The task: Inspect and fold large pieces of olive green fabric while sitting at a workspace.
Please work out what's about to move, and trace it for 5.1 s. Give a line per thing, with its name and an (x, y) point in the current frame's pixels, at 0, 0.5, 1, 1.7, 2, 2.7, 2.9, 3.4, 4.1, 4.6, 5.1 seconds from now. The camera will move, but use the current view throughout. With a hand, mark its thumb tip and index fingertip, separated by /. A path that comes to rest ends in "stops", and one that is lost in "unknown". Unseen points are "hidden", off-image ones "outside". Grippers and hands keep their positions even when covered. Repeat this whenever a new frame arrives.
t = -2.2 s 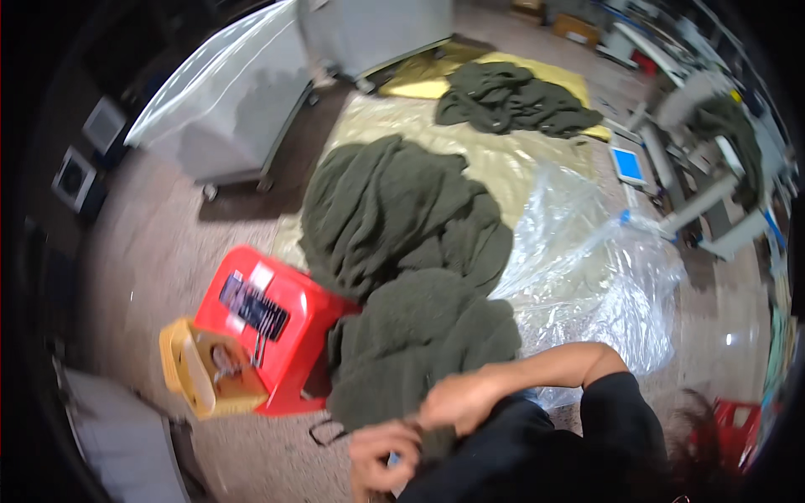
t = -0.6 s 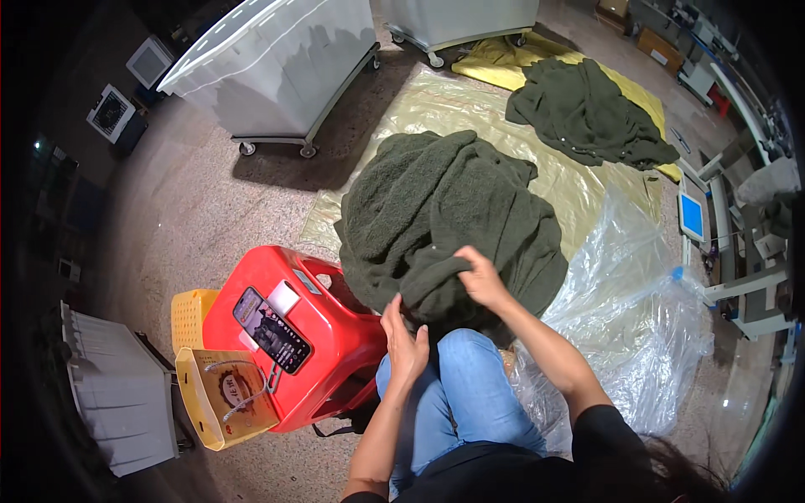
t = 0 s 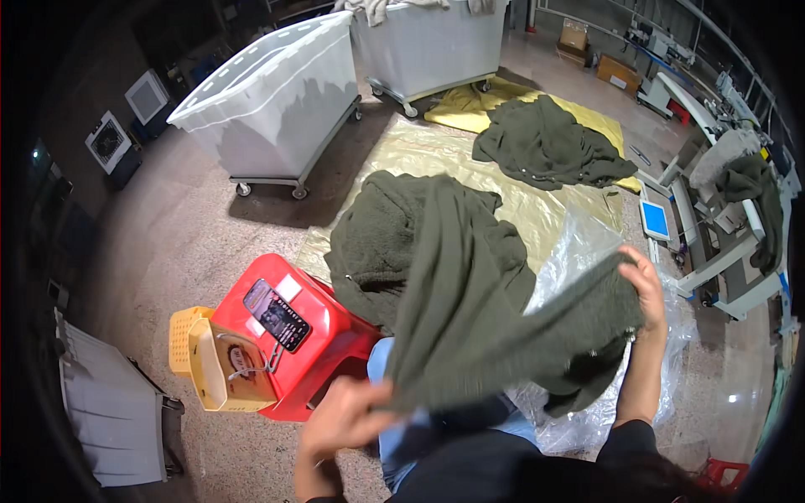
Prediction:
olive green knit cardigan: (484, 329) (441, 397) (419, 403) (343, 475) (384, 450) (416, 389) (412, 385) stops
left hand: (394, 416)/(394, 404) (358, 416)/(349, 407) (375, 420)/(375, 407) outside (355, 445)/(342, 437) (423, 399)/(419, 387) (420, 407)/(412, 393) (404, 396)/(397, 390) (406, 411)/(404, 399) (412, 417)/(410, 410) (419, 413)/(416, 407)
right hand: (621, 262)/(614, 247) (482, 323)/(487, 320) (458, 349)/(451, 336) (470, 449)/(447, 441) (599, 263)/(601, 249) (445, 418)/(422, 415) (449, 400)/(430, 392) (425, 424)/(413, 407) (433, 419)/(422, 411) (436, 420)/(435, 411) (427, 418)/(426, 400)

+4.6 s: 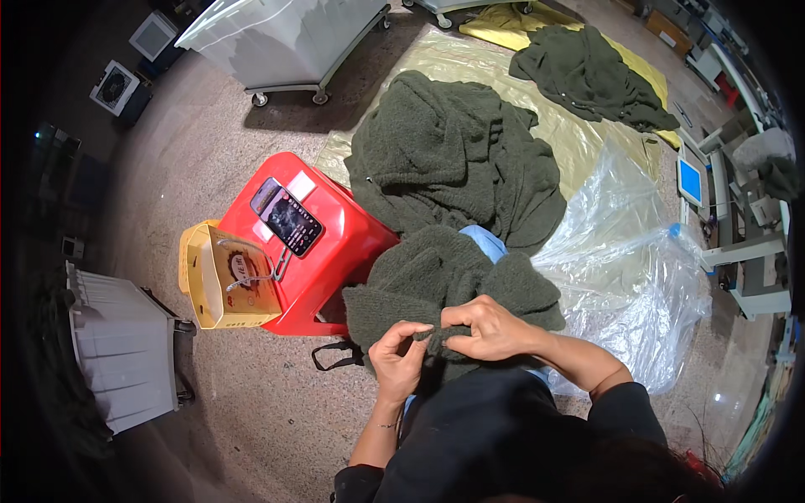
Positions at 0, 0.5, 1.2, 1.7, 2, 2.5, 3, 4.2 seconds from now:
left hand: (429, 335)/(428, 327) (438, 331)/(435, 324) (396, 320)/(395, 319) (412, 327)/(407, 319) (421, 326)/(418, 321) (425, 330)/(423, 321) (433, 325)/(430, 317) (422, 327)/(423, 320)
right hand: (455, 342)/(456, 331) (446, 338)/(447, 317) (479, 307)/(476, 294) (450, 308)/(449, 304) (438, 330)/(429, 292) (440, 317)/(448, 318) (435, 316)/(442, 315) (451, 338)/(446, 332)

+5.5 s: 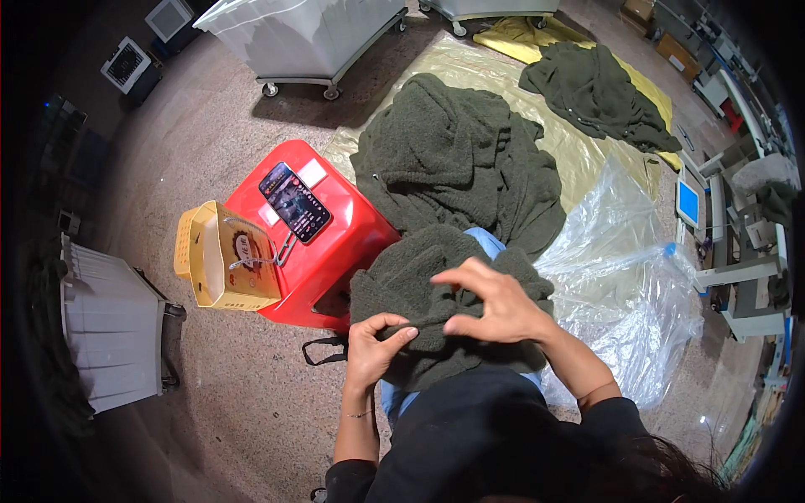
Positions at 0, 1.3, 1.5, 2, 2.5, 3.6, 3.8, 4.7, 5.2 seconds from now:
olive green knit cardigan: (443, 302) (449, 288) (452, 285) (463, 297) (462, 292) (457, 290) stops
left hand: (416, 330)/(410, 326) (411, 310)/(408, 300) (410, 302)/(409, 291) (396, 317)/(404, 311) (433, 329)/(430, 319) (432, 327)/(428, 318) (433, 330)/(430, 322) stops
right hand: (449, 324)/(445, 282) (423, 320)/(428, 316) (436, 323)/(438, 308) (551, 281)/(550, 273) (450, 337)/(450, 331) (448, 336)/(451, 326) (460, 333)/(451, 318) (459, 334)/(458, 323) (447, 330)/(453, 325)

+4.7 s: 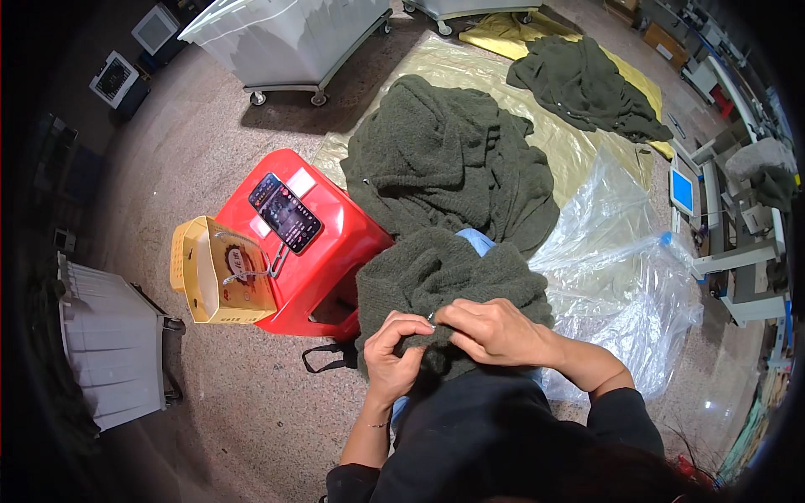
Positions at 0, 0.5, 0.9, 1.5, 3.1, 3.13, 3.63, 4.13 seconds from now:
olive green knit cardigan: (448, 292) (448, 293) (439, 306) (450, 295) (465, 292) (465, 292) (444, 292) (445, 290)
left hand: (425, 338)/(425, 328) (431, 334)/(425, 331) (386, 333)/(383, 328) (415, 322)/(410, 315) (412, 316)/(413, 305) (414, 317)/(415, 307) (425, 327)/(421, 320) (419, 325)/(418, 323)
right hand: (455, 337)/(453, 327) (443, 334)/(449, 328) (480, 300)/(466, 283) (424, 315)/(432, 314) (456, 337)/(454, 334) (450, 336)/(449, 333) (452, 326)/(429, 312) (439, 330)/(449, 327)

